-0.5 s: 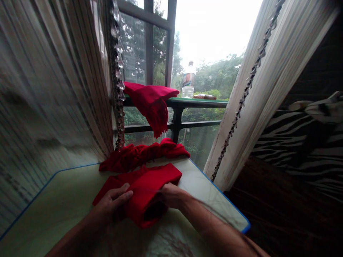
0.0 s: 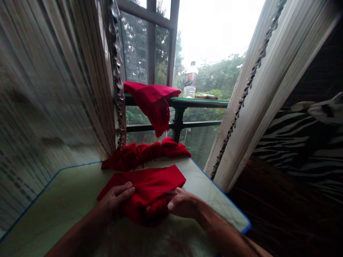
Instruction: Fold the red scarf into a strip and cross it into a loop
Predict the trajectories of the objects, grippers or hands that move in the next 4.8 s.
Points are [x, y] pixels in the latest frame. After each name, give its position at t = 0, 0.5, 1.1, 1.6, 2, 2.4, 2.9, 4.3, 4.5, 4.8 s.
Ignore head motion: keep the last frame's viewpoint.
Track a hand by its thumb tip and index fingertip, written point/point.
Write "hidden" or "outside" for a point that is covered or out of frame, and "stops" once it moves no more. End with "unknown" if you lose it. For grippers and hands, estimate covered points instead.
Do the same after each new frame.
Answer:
red fringed scarf: [146, 193] [148, 202] [147, 208] [145, 202] [142, 208] [144, 213] [146, 205] [153, 213] stops
left hand: [135, 190]/[135, 193] [138, 192]/[130, 207] [139, 205]/[138, 204] [160, 234]/[175, 207] [152, 251]/[169, 231] [116, 176]/[111, 182] [118, 172]/[117, 171] [130, 235]/[133, 238] [129, 233]/[133, 238] [136, 224]/[141, 225]
right hand: [167, 211]/[155, 198] outside/[192, 243] [167, 164]/[170, 167] [166, 165]/[166, 165] [165, 165]/[166, 165] [163, 161]/[167, 166] [167, 160]/[166, 158] [154, 192]/[149, 183] stops

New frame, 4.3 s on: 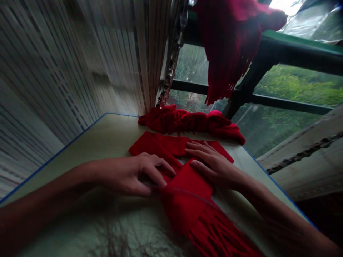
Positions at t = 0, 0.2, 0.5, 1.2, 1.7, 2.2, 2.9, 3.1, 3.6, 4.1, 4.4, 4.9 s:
red fringed scarf: [186, 187] [186, 187] [185, 187] [182, 188] [189, 168] [193, 162] [194, 161] [193, 167] [184, 183] [196, 163] [185, 170] [178, 171]
left hand: [159, 198]/[162, 203] [157, 194]/[161, 202] [166, 190]/[173, 194] [162, 177]/[172, 183] [162, 163]/[170, 147] [160, 153]/[168, 144] [161, 155]/[169, 145] [161, 154]/[169, 144] [161, 137]/[166, 128] [193, 202]/[213, 200] [199, 244]/[234, 226] [206, 231]/[201, 229]
right hand: [190, 164]/[183, 152] [190, 164]/[183, 152] [191, 163]/[182, 153] [191, 165]/[180, 151] [163, 230]/[144, 187] [166, 222]/[151, 178] [162, 227]/[147, 186] [164, 228]/[148, 187] [212, 142]/[205, 126] [196, 147]/[191, 139] [191, 153]/[184, 143] [191, 154]/[185, 144]

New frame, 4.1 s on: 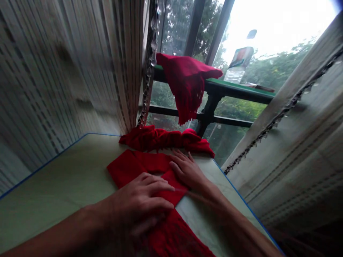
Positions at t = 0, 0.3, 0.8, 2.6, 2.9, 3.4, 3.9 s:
red fringed scarf: [169, 178] [158, 187] [151, 188] [158, 186] [156, 189] [154, 194] [150, 189]
left hand: [160, 217]/[176, 212] [160, 256]/[190, 233] [166, 242]/[164, 242] unknown
right hand: [171, 163]/[169, 156] [165, 170]/[161, 160] stops

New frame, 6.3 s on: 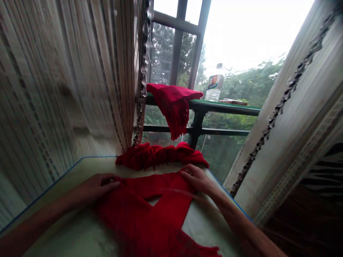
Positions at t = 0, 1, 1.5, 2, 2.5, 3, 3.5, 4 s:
red fringed scarf: [151, 214] [155, 211] [154, 213] [152, 208] [148, 204] [153, 209] [154, 219] [154, 221]
right hand: [180, 170]/[181, 172] [170, 181]/[168, 172] [171, 181]/[168, 173] [171, 180]/[168, 174] [173, 179]/[168, 174] [173, 179]/[169, 174] [168, 184]/[166, 172] [171, 180]/[167, 172]

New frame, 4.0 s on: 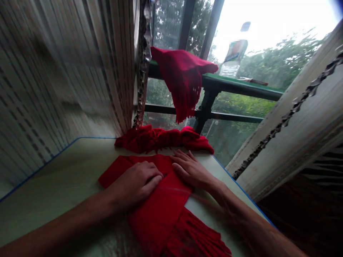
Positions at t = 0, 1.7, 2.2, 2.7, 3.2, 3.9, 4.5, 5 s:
red fringed scarf: [155, 204] [157, 208] [151, 213] [151, 201] [153, 203] [152, 216] [155, 217] [168, 211]
left hand: [161, 177]/[162, 180] [170, 187]/[161, 194] [172, 196]/[158, 195] [138, 163]/[139, 152] [156, 177]/[155, 175] [169, 190]/[174, 174] [169, 193]/[176, 178] [166, 195]/[180, 179]

